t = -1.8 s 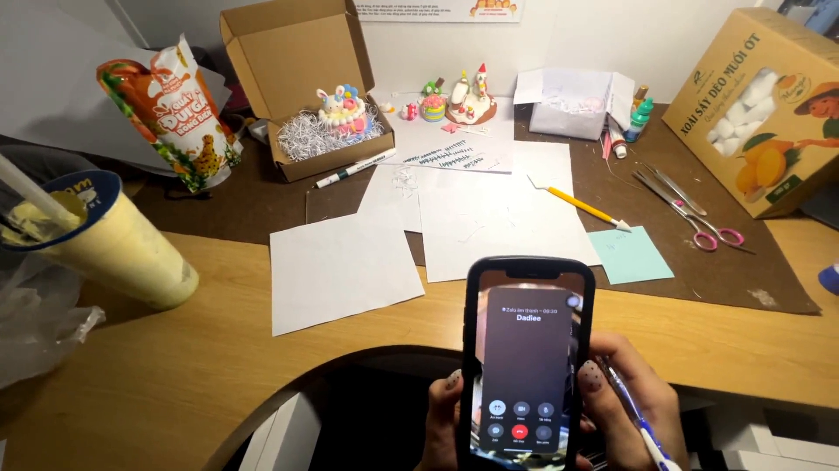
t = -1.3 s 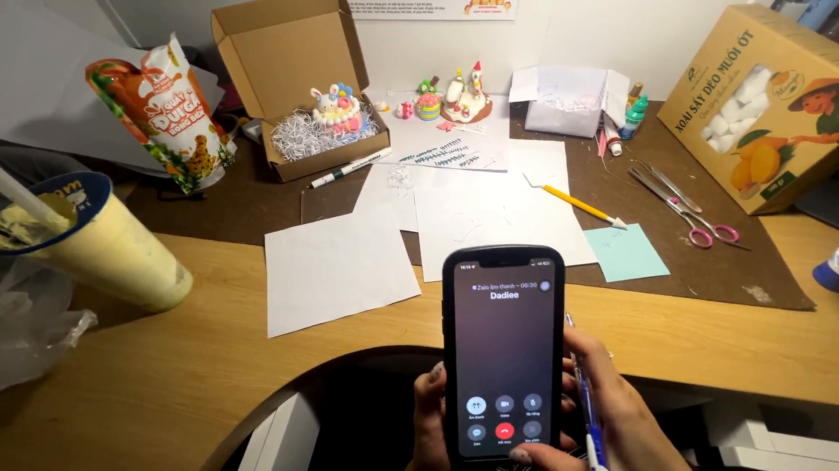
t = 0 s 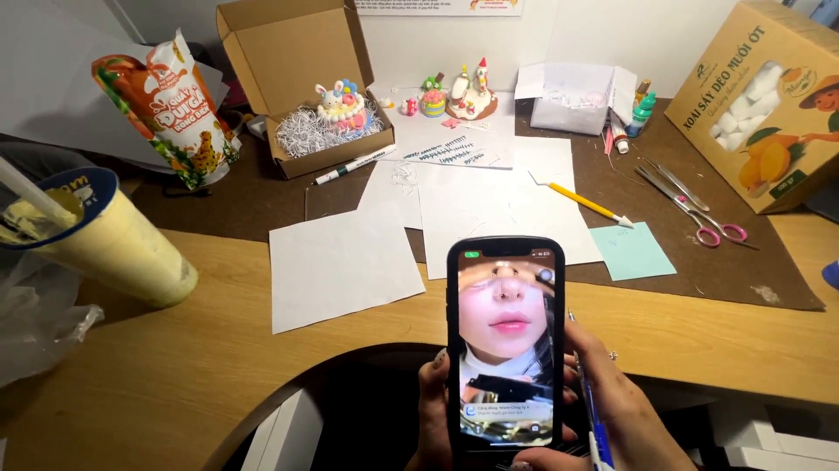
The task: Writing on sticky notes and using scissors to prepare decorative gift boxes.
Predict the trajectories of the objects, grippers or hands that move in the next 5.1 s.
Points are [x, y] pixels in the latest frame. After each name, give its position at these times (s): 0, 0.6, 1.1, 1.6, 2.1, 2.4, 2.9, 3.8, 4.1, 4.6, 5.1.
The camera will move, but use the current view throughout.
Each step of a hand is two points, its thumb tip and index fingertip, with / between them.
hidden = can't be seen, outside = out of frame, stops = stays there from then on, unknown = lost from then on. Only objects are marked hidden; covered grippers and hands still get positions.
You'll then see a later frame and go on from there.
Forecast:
smartphone in black cartoon case: [506, 348] [516, 353] [355, 309] [224, 309] [242, 310] [244, 311] [237, 327] stops
blue and white ballpoint pen: [593, 413] [617, 411] [756, 238] [689, 226] [696, 222] [712, 219] [704, 223] [702, 223] [704, 221] [704, 225] [715, 220]
left hand: [447, 351]/[515, 333] [454, 358]/[505, 344] [358, 371]/[337, 314] [260, 325]/[198, 309] [279, 321]/[226, 301] [289, 310]/[232, 296] [664, 315]/[638, 278] [669, 318]/[640, 281] stops
right hand: [552, 362]/[562, 361] [547, 379]/[555, 343] [672, 224]/[656, 221] [625, 230]/[643, 241] [632, 229]/[648, 242] [641, 226]/[652, 237] [638, 228]/[642, 240] [644, 227]/[648, 239] [647, 227]/[651, 238] [652, 224]/[654, 235] [656, 227]/[660, 238]

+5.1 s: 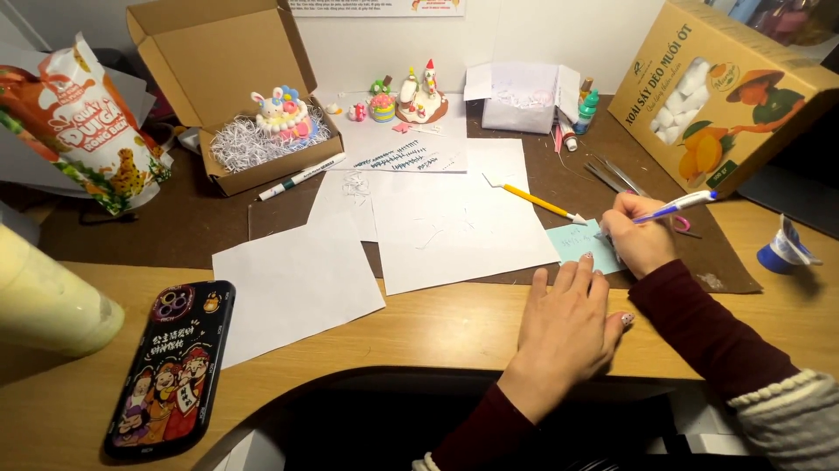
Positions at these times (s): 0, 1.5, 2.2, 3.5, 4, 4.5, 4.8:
blue and white ballpoint pen: [659, 212] [649, 185] [692, 319] [724, 317] stops
left hand: [630, 312]/[598, 277] [618, 305]/[603, 315] [567, 375]/[544, 334] [633, 391]/[618, 370] [626, 322]/[600, 266] stops
right hand: [607, 221]/[611, 232] [617, 179]/[603, 179] [649, 273]/[640, 267] [677, 263]/[662, 270] stops

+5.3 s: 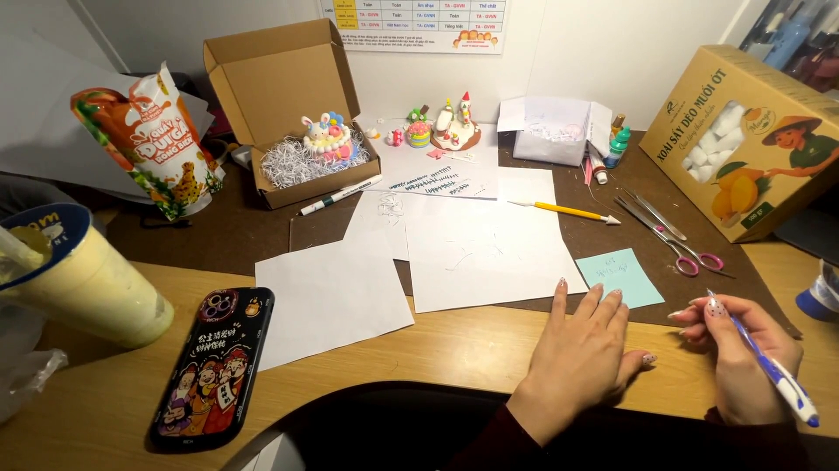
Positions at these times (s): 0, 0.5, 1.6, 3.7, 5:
blue and white ballpoint pen: [762, 358] [764, 358] [709, 252] hidden [674, 256]
right hand: [710, 300]/[695, 304] [712, 300]/[699, 302] [645, 253]/[650, 257] unknown

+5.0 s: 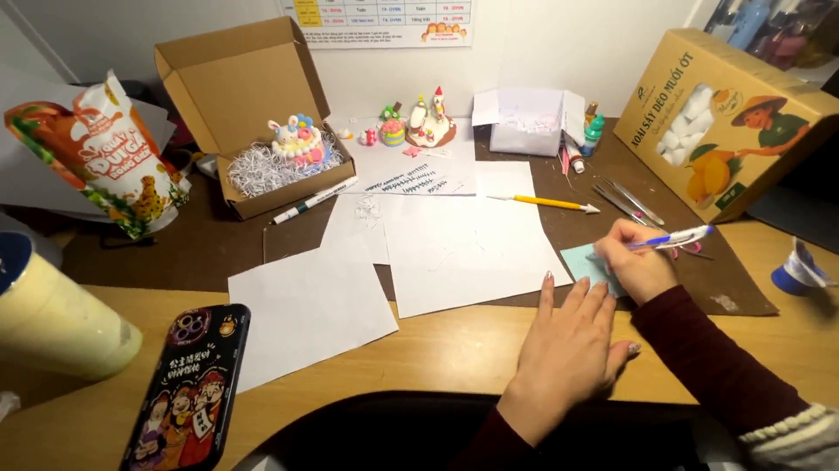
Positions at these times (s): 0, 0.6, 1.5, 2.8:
blue and white ballpoint pen: [655, 242] [767, 234] [760, 229] [655, 220]
left hand: [636, 343]/[611, 292] [634, 341]/[609, 293] [632, 343]/[611, 290] [218, 394]/[167, 371]
right hand: [604, 243]/[615, 256] [712, 207]/[706, 212] [701, 200]/[691, 210] [659, 228]/[651, 207]

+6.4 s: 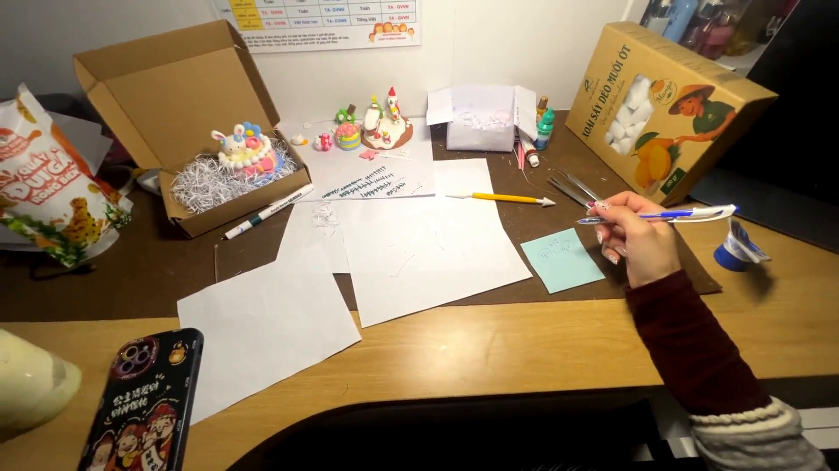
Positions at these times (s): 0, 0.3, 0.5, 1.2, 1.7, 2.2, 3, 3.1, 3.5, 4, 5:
blue and white ballpoint pen: [658, 216] [660, 216] [661, 214] [662, 217] [662, 218] [639, 228] [637, 228] [639, 227] [621, 242] [628, 239] [629, 239]
right hand: [599, 206]/[593, 212] [600, 209]/[595, 215] [600, 208]/[599, 217] [604, 208]/[601, 215] [603, 209]/[601, 217] [581, 222]/[579, 231] [581, 233]/[581, 232] [580, 233]/[582, 234] [567, 252]/[564, 251] [574, 248]/[573, 252] [574, 243]/[573, 246]

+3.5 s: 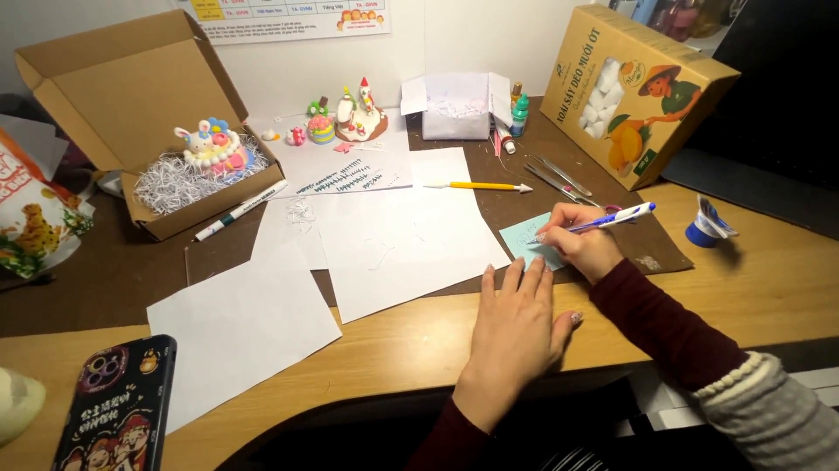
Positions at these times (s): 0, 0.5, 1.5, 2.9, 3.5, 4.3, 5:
left hand: [577, 312]/[548, 274] [578, 312]/[548, 274] [578, 312]/[549, 274] [585, 304]/[558, 265] stops
right hand: [543, 237]/[540, 236] [550, 232]/[548, 235] [550, 227]/[548, 230] [551, 235]/[552, 244] [551, 233]/[554, 243] [552, 242]/[557, 252] [558, 242]/[562, 252]

